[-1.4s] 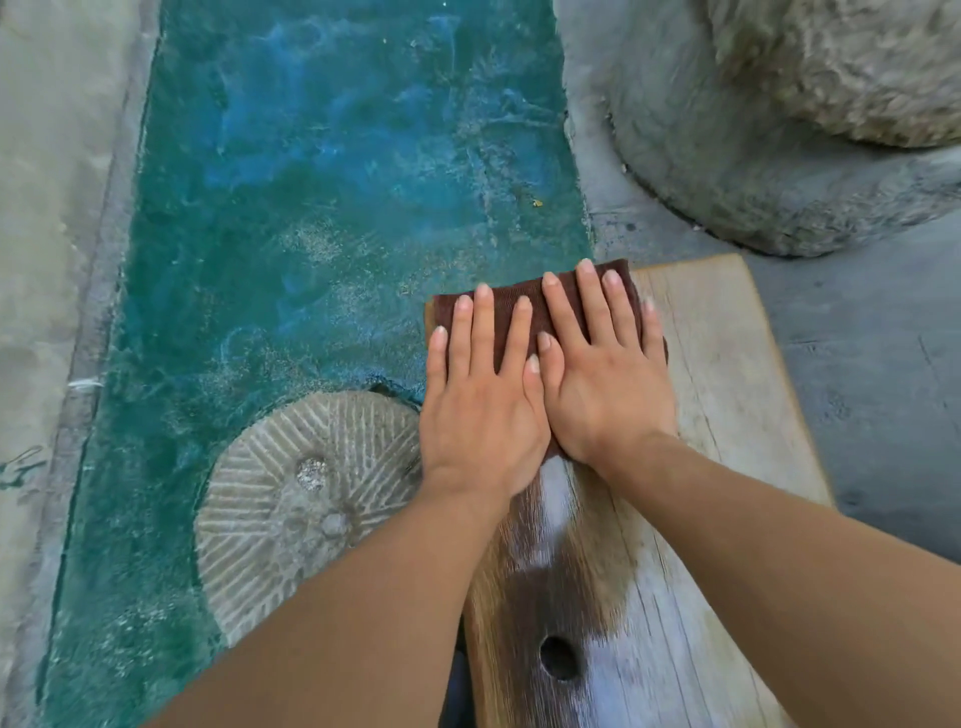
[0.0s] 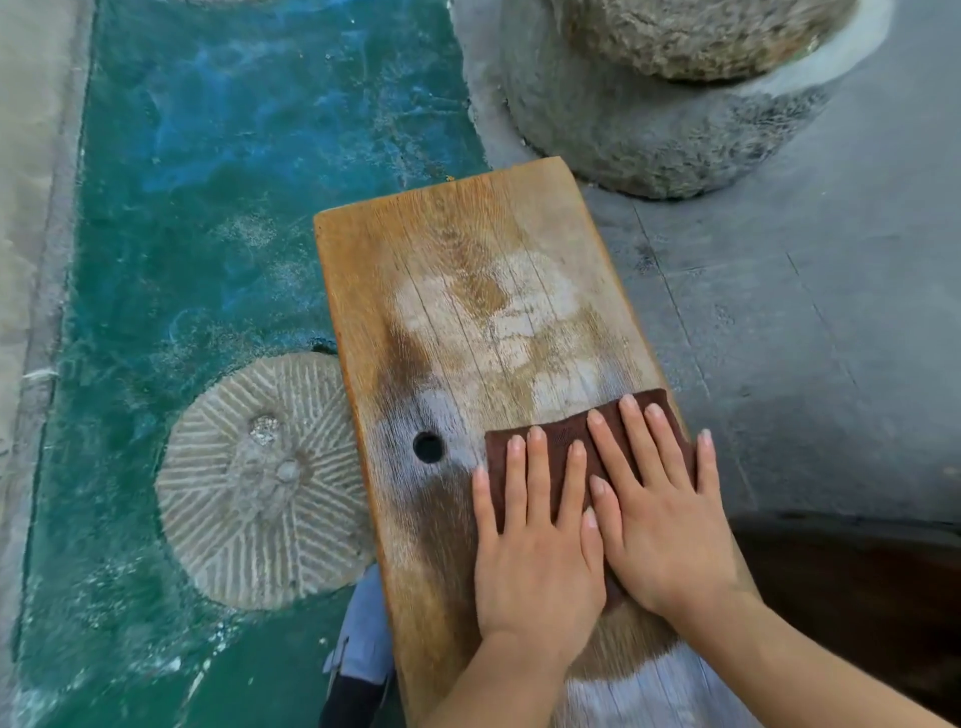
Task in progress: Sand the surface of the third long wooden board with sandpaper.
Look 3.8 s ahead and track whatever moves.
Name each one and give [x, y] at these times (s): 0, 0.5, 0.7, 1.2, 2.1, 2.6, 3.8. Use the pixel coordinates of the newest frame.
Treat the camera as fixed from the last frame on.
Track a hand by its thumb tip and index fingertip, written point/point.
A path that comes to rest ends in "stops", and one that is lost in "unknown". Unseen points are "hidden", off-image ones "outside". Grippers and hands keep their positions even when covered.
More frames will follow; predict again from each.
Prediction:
dark reddish-brown sanding cloth: [587, 465] [541, 315] [523, 245] [528, 204] [620, 648] hidden hidden
left hand: [586, 519]/[568, 460] [533, 328]/[528, 276] [513, 245]/[511, 202] [518, 191]/[513, 150] [602, 637]/[650, 613] unknown
right hand: [602, 486]/[600, 423] [552, 310]/[554, 266] [532, 231]/[536, 193] [531, 177]/[540, 146] [686, 707]/[654, 623] unknown

